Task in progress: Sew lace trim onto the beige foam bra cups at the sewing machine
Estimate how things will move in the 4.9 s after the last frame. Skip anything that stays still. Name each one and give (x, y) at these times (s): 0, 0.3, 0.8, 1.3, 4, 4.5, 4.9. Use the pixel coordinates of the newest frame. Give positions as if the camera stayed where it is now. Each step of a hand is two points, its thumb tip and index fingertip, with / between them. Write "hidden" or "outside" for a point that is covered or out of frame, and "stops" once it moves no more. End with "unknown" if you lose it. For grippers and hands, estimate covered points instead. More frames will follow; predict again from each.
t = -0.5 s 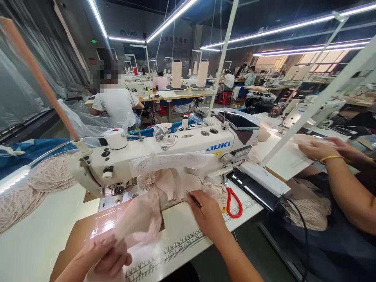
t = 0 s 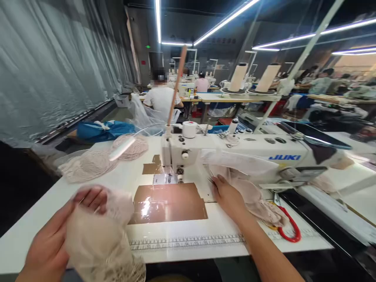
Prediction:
black thread snips: (211, 181) hidden hidden hidden (221, 207) stops
beige foam bra cup with lace: (115, 208) (115, 197) (135, 207) (140, 190) (141, 264) (164, 280) (164, 257)
beige foam bra cup with lace: (103, 249) (118, 259) (105, 273) (82, 230) (75, 220) stops
left hand: (87, 197)/(93, 191) (114, 222)/(123, 216) (119, 250)/(141, 215) (89, 185)/(91, 176) (109, 254)/(121, 244) (144, 273)/(152, 272) (155, 261)/(165, 245)
right hand: (214, 186)/(210, 179) (158, 216)/(152, 218) (116, 230)/(121, 240) (204, 206)/(201, 200) (171, 251)/(170, 254) (160, 270)/(155, 265) (167, 244)/(172, 208)

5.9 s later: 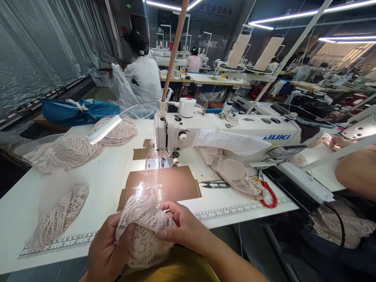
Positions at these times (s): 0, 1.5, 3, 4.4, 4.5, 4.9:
beige foam bra cup with lace: (145, 230) (150, 232) (146, 234) (109, 177) (126, 169) (139, 174)
left hand: (131, 222)/(129, 215) (134, 232)/(132, 245) (145, 224)/(146, 225) (111, 165)/(109, 170) (151, 170)/(146, 178) (162, 177)/(160, 185)
right hand: (161, 238)/(155, 213) (171, 214)/(175, 208) (148, 222)/(151, 227) (178, 180)/(177, 182) (174, 176)/(169, 179) (169, 182)/(164, 185)

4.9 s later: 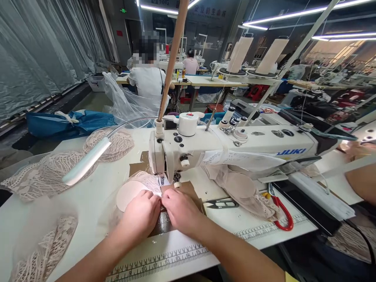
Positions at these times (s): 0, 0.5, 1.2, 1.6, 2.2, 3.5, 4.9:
beige foam bra cup with lace: (134, 199) (139, 194) (139, 188) (136, 186) (100, 216) (100, 216) (59, 227)
beige foam bra cup with lace: (46, 241) (46, 241) (46, 241) (46, 241) (57, 245) (153, 233) hidden
left hand: (161, 202)/(159, 211) (159, 196)/(166, 190) (158, 188)/(158, 194) (155, 188)/(159, 184) (54, 216)/(52, 207) outside (85, 238)/(85, 218)
right hand: (169, 205)/(164, 209) (168, 195)/(164, 196) (173, 197)/(163, 190) (172, 198)/(162, 191) (168, 195)/(161, 191) (159, 256)/(155, 251) unknown

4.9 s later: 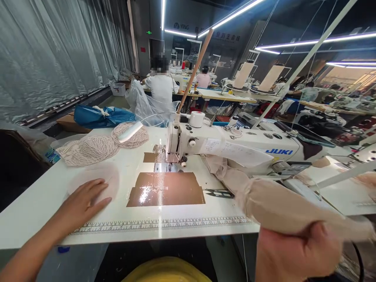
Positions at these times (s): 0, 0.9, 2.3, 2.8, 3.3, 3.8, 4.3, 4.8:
beige foam bra cup with lace: (94, 184) (71, 190) stops
beige foam bra cup with lace: hidden (164, 204) (158, 229) (155, 227) (156, 228) (152, 226) (157, 230) (163, 226)
left hand: (109, 197)/(109, 185) (133, 207)/(131, 208) (160, 235)/(157, 238) (156, 221)/(152, 230) (148, 228)/(150, 216) (148, 232)/(152, 209) (160, 223)/(157, 230) (163, 211)/(160, 223)

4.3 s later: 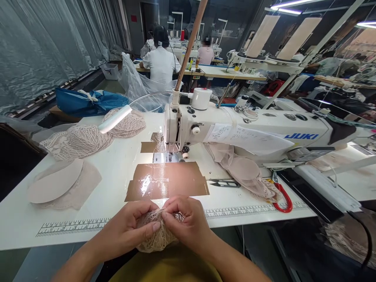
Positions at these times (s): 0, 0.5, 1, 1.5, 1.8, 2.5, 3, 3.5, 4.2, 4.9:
beige foam bra cup with lace: (156, 232) (163, 228) (165, 220) (152, 183) (148, 170) (149, 163) (149, 159) (153, 175) (160, 198) (152, 180)
left hand: (159, 222)/(157, 228) (162, 210)/(160, 221) (158, 190)/(154, 202) unknown
right hand: (165, 212)/(166, 220) (164, 210)/(164, 208) (169, 192)/(171, 196) (185, 172)/(178, 174) (178, 175)/(172, 177) (179, 172)/(169, 165) (181, 175)/(171, 168) (180, 173)/(170, 169) (181, 175)/(173, 171) (179, 172)/(173, 171)

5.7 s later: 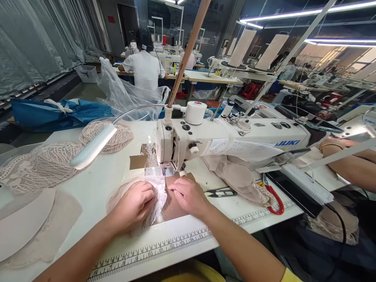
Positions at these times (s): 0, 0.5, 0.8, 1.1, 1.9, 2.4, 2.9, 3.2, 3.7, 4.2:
beige foam bra cup with lace: (139, 202) (140, 204) (137, 203) (137, 203) (135, 201) (136, 200) (138, 200) (137, 192) (137, 178) (137, 176)
left hand: (156, 197)/(152, 207) (153, 201)/(162, 202) (155, 206)/(166, 204) (155, 205)/(166, 201) (153, 202)/(166, 192) (155, 200)/(165, 189) (150, 194)/(166, 183) (149, 189)/(164, 179) (152, 178)/(163, 175) (155, 182)/(167, 179)
right hand: (177, 189)/(168, 190) (182, 211)/(171, 210) (184, 214)/(170, 210) (184, 213)/(169, 210) (182, 207)/(173, 206) (181, 208)/(173, 207) (179, 202)/(173, 202) (179, 197)/(173, 196) (176, 187)/(166, 182) (173, 184)/(165, 181)

